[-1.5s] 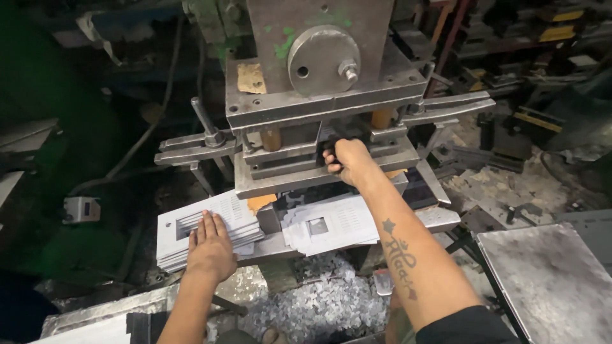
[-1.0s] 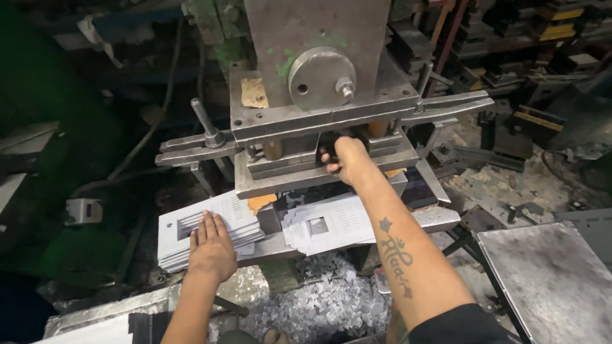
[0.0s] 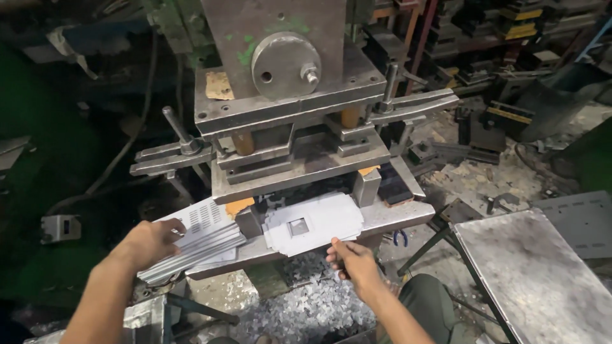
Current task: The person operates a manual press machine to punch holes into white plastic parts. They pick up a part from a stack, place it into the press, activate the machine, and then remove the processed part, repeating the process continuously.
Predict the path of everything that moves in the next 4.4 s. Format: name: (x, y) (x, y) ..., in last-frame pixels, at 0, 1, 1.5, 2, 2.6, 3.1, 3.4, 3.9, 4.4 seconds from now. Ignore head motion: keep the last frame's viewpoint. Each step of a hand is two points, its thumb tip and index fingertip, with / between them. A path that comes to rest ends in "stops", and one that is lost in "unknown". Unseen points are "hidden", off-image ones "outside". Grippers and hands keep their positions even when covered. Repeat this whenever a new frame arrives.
white slotted plate: (186, 227) (248, 249) (315, 176) (308, 164) (316, 140) (318, 135) (317, 136) (316, 138) (316, 142)
left hand: (178, 253)/(181, 230) (237, 301)/(240, 264) (189, 289)/(201, 228) (192, 280)/(202, 233) (199, 279)/(203, 231) (200, 276)/(203, 230) (201, 277)/(203, 232) (200, 276)/(201, 231) (197, 274)/(202, 231)
right hand: (336, 241)/(332, 253) (277, 255)/(270, 260) (334, 186)/(330, 185) (324, 161)/(323, 162) (316, 159)/(311, 161) (319, 151)/(312, 148) stops

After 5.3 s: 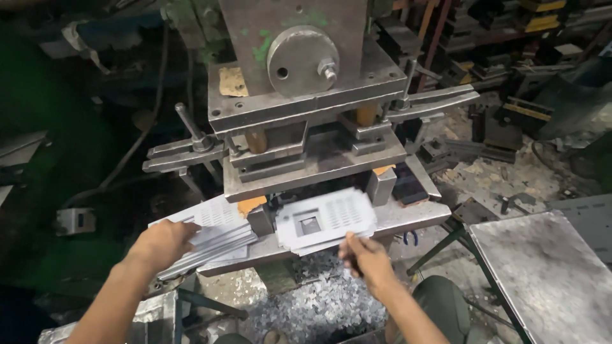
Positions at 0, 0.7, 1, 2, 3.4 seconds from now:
white slotted plate: (196, 223) (253, 263) (320, 178) (326, 135) (324, 141)
left hand: (191, 248)/(198, 227) (236, 307)/(249, 272) (234, 233)/(219, 226) (202, 282)/(195, 240) (202, 282)/(195, 237)
right hand: (354, 235)/(351, 245) (280, 285)/(275, 275) (346, 188)/(341, 185) (319, 148)/(317, 147) (320, 151)/(315, 147)

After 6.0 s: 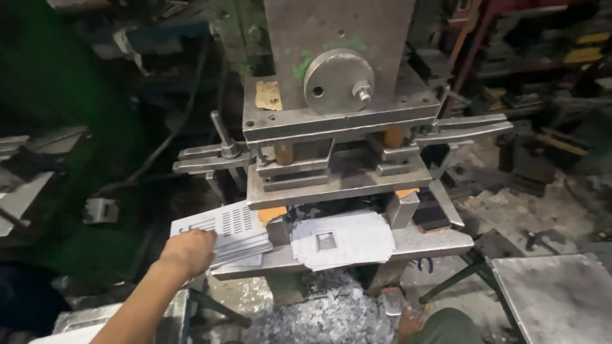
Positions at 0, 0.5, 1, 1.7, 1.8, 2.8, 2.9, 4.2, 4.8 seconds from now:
white slotted plate: (216, 226) (212, 246) (294, 285) (369, 153) (369, 154) (361, 150) (363, 149) (361, 158) (355, 231)
left hand: (213, 256)/(209, 245) (210, 271)/(206, 260) (284, 325)/(279, 300) (232, 265)/(227, 231) (232, 265)/(228, 232) (236, 276)/(226, 235) (236, 276)/(226, 234) (231, 270)/(227, 234) (216, 249)/(221, 225)

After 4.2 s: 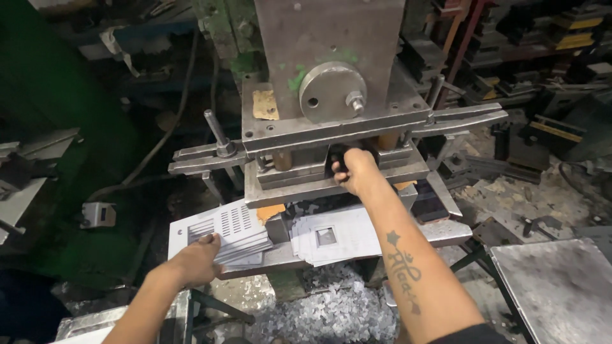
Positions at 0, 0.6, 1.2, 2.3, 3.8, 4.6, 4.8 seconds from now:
white slotted plate: (348, 151) (344, 225) (343, 228) (343, 228) (343, 228) hidden hidden
white slotted plate: (216, 225) (211, 223) (276, 258) (348, 144) (348, 147) (341, 232) (341, 232)
left hand: (221, 270)/(216, 234) (204, 250)/(208, 225) (263, 297)/(270, 268) (233, 269)/(228, 230) (234, 275)/(228, 230) (207, 254)/(211, 237) (200, 255)/(204, 242)
right hand: (345, 157)/(341, 152) (368, 247)/(364, 253) (297, 285)/(286, 277) (343, 154)/(335, 156) (341, 153)/(340, 150) (367, 270)/(362, 283) (372, 275)/(364, 285)

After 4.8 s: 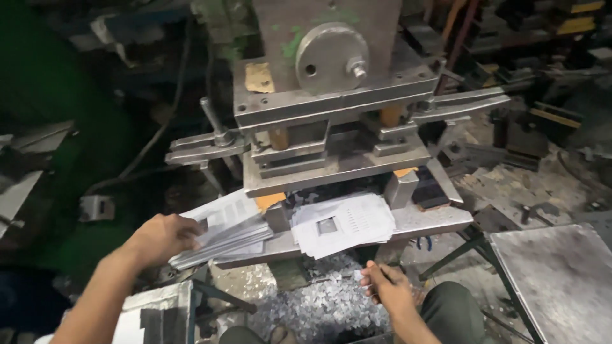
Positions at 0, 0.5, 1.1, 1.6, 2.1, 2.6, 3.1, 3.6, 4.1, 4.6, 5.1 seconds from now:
white slotted plate: (212, 220) (286, 271) (339, 159) (350, 135) (350, 131) (349, 129) (347, 136) (345, 179) (337, 222) stops
white slotted plate: hidden (213, 215) (213, 215) (213, 215) (213, 215) (213, 215) (213, 215) (209, 217) (196, 248) (298, 255) (363, 148)
left hand: (195, 249)/(199, 235) (270, 318)/(274, 292) (225, 249)/(214, 224) (217, 249)/(214, 226) (211, 250)/(216, 227) (209, 247)/(216, 226) (210, 247)/(216, 225) (208, 248)/(211, 228) (199, 277)/(193, 260) (273, 290)/(264, 268) (222, 252)/(213, 227)
right hand: (370, 265)/(363, 275) (304, 287)/(297, 279) (350, 163)/(348, 161) (346, 161)/(341, 161) (346, 146)/(338, 144) (343, 147)/(338, 144) (345, 146)/(338, 141) (372, 193)/(367, 197) (353, 265)/(347, 276) (320, 266)/(318, 258) (358, 158)/(353, 160)

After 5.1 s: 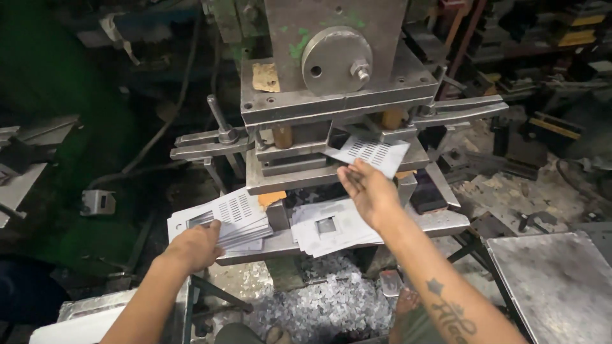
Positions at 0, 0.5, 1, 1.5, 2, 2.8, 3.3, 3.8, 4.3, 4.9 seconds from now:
white slotted plate: (365, 153) (339, 160) (348, 135) (350, 134) (351, 136) (347, 205) (341, 227) stops
white slotted plate: (215, 216) (215, 216) (215, 216) (215, 216) (215, 216) (213, 220) (217, 232) (212, 228) (211, 233) (166, 230)
left hand: (222, 252)/(214, 227) (218, 255)/(216, 224) (217, 256)/(215, 228) (215, 251)/(218, 224) (202, 247)/(217, 222) (208, 248)/(211, 230) (203, 237)/(204, 223) (180, 257)/(156, 268) (167, 271)/(171, 277) (106, 261)/(118, 264)
right hand: (360, 162)/(355, 164) (366, 162)/(360, 165) (333, 150)/(331, 162) (346, 153)/(341, 148) (343, 151)/(340, 150) (374, 220)/(367, 226) (348, 266)/(339, 278) (357, 283)/(349, 291) (349, 282)/(341, 292) (349, 281)/(339, 290)

